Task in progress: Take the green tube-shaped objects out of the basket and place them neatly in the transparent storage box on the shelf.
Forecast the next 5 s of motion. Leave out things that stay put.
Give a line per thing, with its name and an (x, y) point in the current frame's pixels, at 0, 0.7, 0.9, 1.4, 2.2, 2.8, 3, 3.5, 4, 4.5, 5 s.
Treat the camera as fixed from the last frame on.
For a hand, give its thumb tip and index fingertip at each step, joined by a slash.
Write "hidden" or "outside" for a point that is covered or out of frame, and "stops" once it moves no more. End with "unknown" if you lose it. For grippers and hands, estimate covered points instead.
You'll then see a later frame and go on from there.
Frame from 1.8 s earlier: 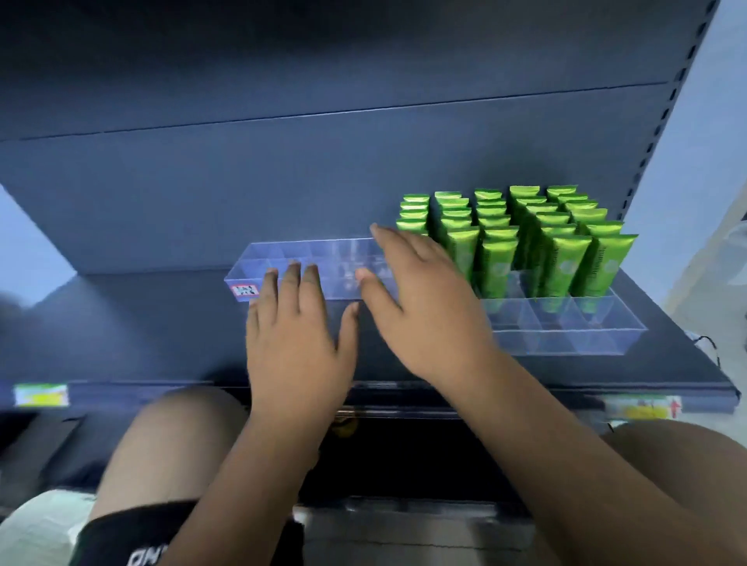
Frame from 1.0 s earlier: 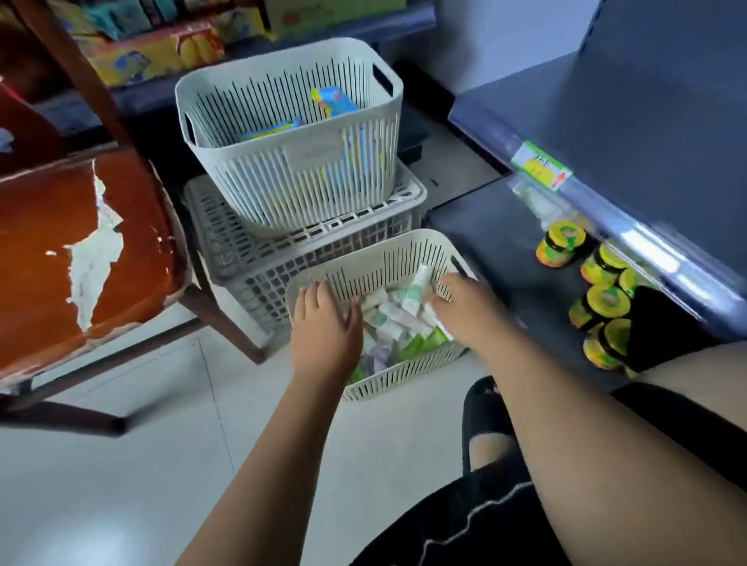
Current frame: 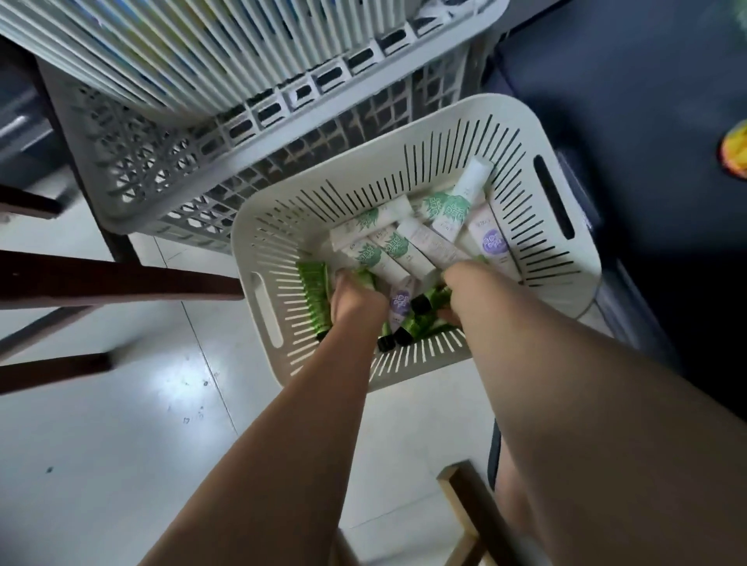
green tube with black cap: (372, 301) (364, 277) (415, 269) hidden hidden hidden hidden hidden hidden hidden hidden
green tube with black cap: (435, 299) (427, 243) (463, 200) hidden hidden hidden hidden hidden hidden hidden hidden
left hand: (371, 299)/(354, 278) (375, 291)/(363, 264) (417, 271)/(407, 232) unknown
right hand: (448, 282)/(453, 286) (426, 260)/(429, 251) (466, 230)/(453, 225) unknown

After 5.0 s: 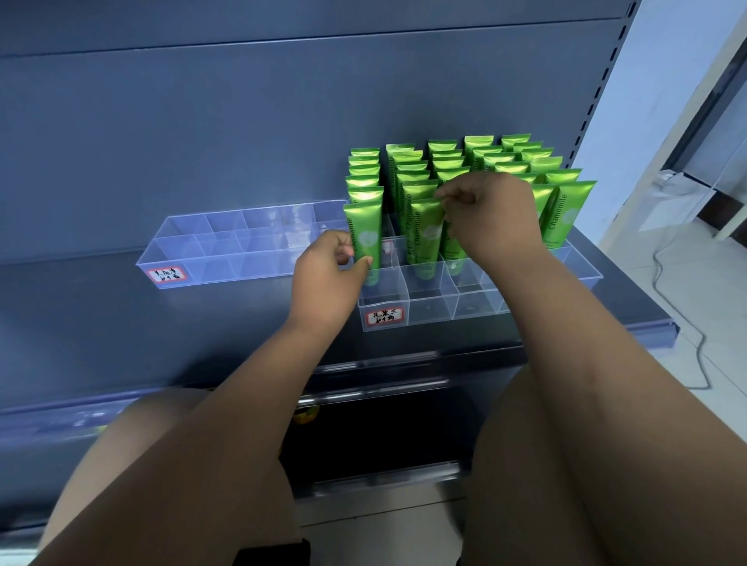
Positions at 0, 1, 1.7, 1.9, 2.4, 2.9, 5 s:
left hand: (367, 257)/(356, 250) (388, 205)/(390, 189) (400, 200)/(403, 206) (399, 203)/(402, 208) (390, 197)/(377, 170) outside outside
right hand: (458, 198)/(438, 192) (439, 198)/(422, 195) (447, 198)/(425, 197) (448, 197)/(427, 197) (431, 185)/(434, 159) outside outside

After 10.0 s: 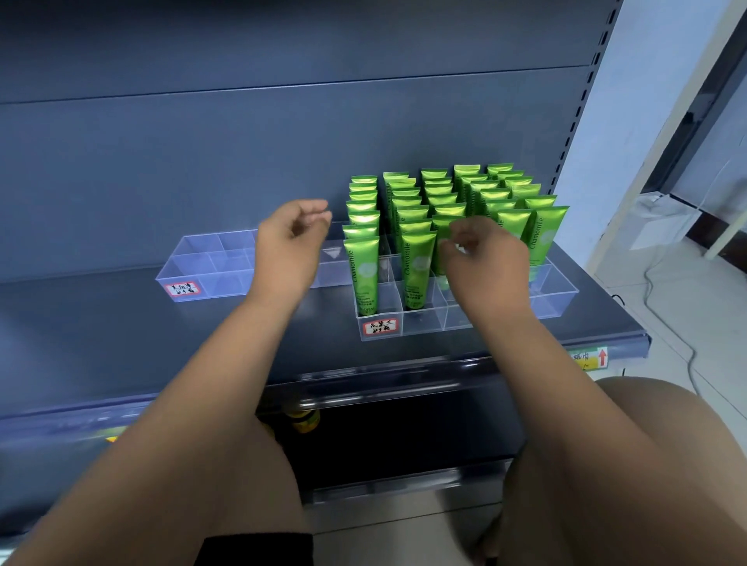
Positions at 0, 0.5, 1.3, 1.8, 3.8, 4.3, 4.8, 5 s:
green tube with black cap: (361, 231) (358, 224) (504, 207) (469, 258) hidden hidden hidden hidden
left hand: (322, 219)/(326, 209) (327, 211)/(343, 210) (487, 157)/(497, 161) (453, 219)/(461, 225) outside unknown
right hand: (451, 240)/(456, 226) (444, 231)/(443, 219) (519, 191)/(514, 187) (478, 244)/(480, 250) outside unknown

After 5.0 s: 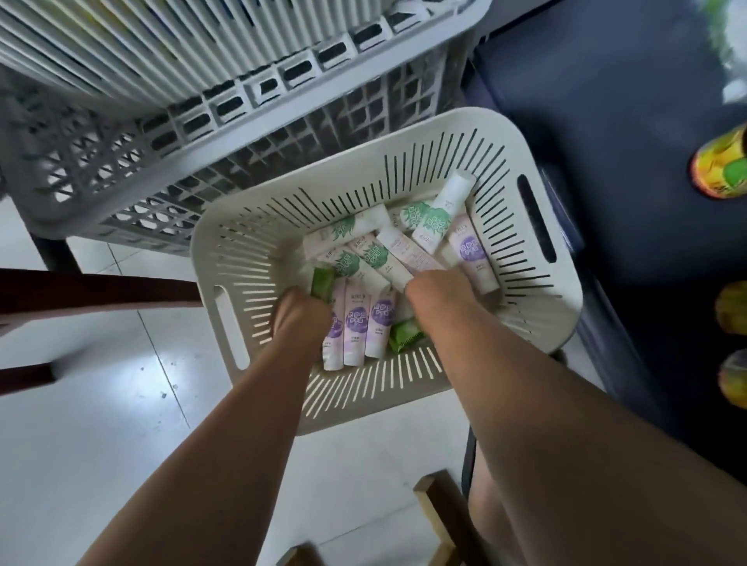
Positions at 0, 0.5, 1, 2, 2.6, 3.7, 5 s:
green tube with black cap: (321, 286) (332, 286) (573, 97) hidden hidden hidden hidden
green tube with black cap: (406, 334) (425, 331) hidden hidden hidden hidden hidden
left hand: (318, 319)/(315, 317) (350, 288)/(327, 296) (732, 156)/(661, 162) unknown

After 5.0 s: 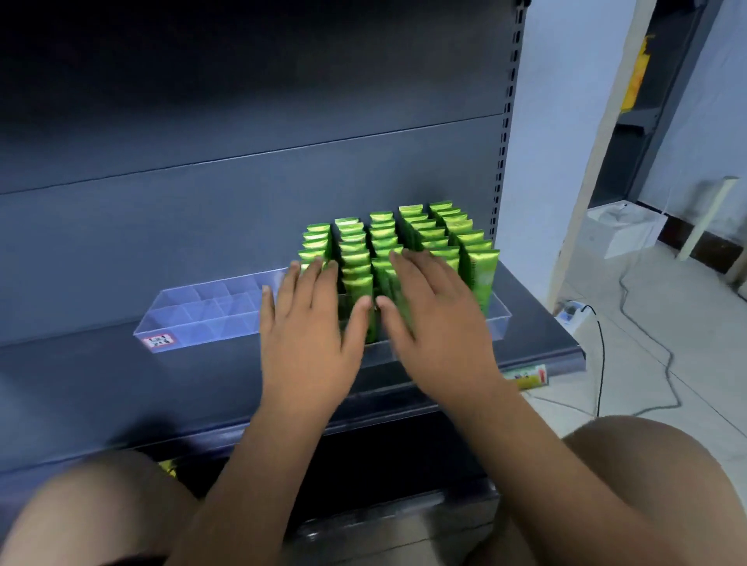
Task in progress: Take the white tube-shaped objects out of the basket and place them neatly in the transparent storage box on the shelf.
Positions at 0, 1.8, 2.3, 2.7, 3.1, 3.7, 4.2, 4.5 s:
white tube with green print: hidden outside outside outside outside (31, 301) (107, 268) (149, 275)
white tube with green print: hidden outside outside outside outside (107, 280) (169, 253) (193, 265)
left hand: (361, 298)/(335, 268) outside outside outside outside (60, 325)/(28, 302) (130, 282)/(102, 269) (163, 292)/(141, 275)
right hand: (388, 294)/(399, 256) outside outside outside outside (108, 294)/(112, 276) (170, 266)/(170, 253) (193, 275)/(194, 263)

